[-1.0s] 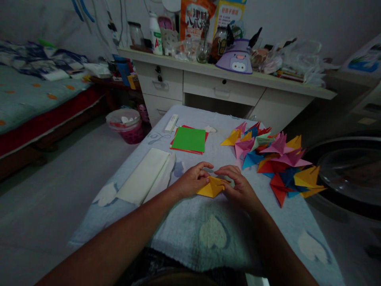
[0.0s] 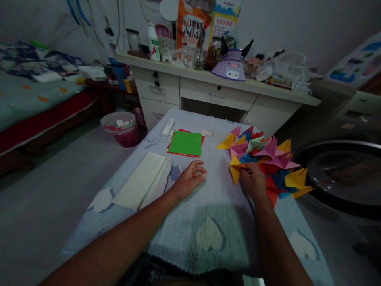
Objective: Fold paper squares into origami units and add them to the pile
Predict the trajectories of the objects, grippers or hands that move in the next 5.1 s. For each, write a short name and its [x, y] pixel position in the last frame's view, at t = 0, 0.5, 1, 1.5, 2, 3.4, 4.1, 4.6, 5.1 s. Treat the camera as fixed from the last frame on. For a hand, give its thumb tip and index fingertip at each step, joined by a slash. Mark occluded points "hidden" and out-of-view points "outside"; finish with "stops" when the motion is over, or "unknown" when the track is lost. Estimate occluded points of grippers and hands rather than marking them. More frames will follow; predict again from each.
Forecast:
yellow origami unit: [235, 169] [231, 170] [229, 165] stops
folded white paper sheet: [143, 181] [143, 181] [143, 181] [143, 181] [146, 179] [139, 174] stops
left hand: [206, 174]/[204, 165] [207, 180]/[206, 167] [207, 181]/[208, 177] [204, 178]/[203, 182] [157, 175]/[150, 163] [134, 163]/[135, 157] [131, 173]/[132, 154] [133, 172]/[132, 154] [137, 165]/[129, 154]
right hand: [242, 169]/[239, 168] [238, 170]/[236, 168] [242, 171]/[243, 163] [213, 183]/[211, 175] [212, 184]/[209, 177] [233, 177]/[228, 172] [227, 178]/[224, 172] [225, 178]/[223, 172] [223, 179]/[220, 173]

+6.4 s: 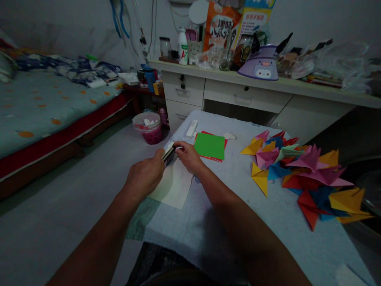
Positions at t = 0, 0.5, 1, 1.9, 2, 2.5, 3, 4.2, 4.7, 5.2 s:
folded white paper sheet: [168, 172] [167, 169] [174, 177] stops
black smartphone: [167, 159] [164, 176] [186, 189] [216, 189] [219, 187] [227, 180] [228, 182] [227, 180] stops
left hand: [162, 162]/[162, 154] [164, 161]/[166, 156] [177, 172]/[177, 173] [211, 177]/[227, 184] [213, 176]/[228, 183] [217, 168]/[226, 172] [221, 170]/[227, 175] [218, 170]/[226, 173] [216, 169]/[225, 174] [216, 169]/[222, 171]
right hand: [176, 152]/[170, 146] [182, 157]/[177, 155] [204, 163]/[200, 161] [241, 163]/[245, 150] [240, 171]/[241, 161] [227, 194]/[230, 173] [234, 178]/[232, 174] [233, 185]/[229, 171] [223, 189]/[231, 168] unknown

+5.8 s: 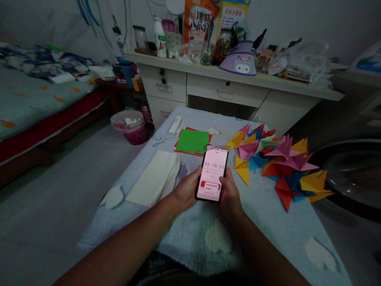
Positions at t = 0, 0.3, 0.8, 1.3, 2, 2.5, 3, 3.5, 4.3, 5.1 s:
right hand: [218, 179]/[218, 164] [215, 180]/[215, 164] [212, 185]/[212, 165] [216, 177]/[212, 165] [213, 185]/[212, 165] [213, 183]/[212, 165] [212, 180]/[212, 166] [212, 179]/[212, 166] [212, 179]/[212, 165] [211, 188]/[211, 165]

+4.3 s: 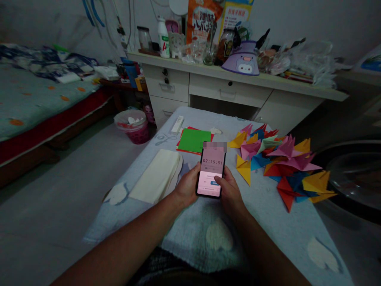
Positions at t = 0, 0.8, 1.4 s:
right hand: [214, 178]/[214, 164] [213, 186]/[213, 164] [216, 181]/[215, 164]

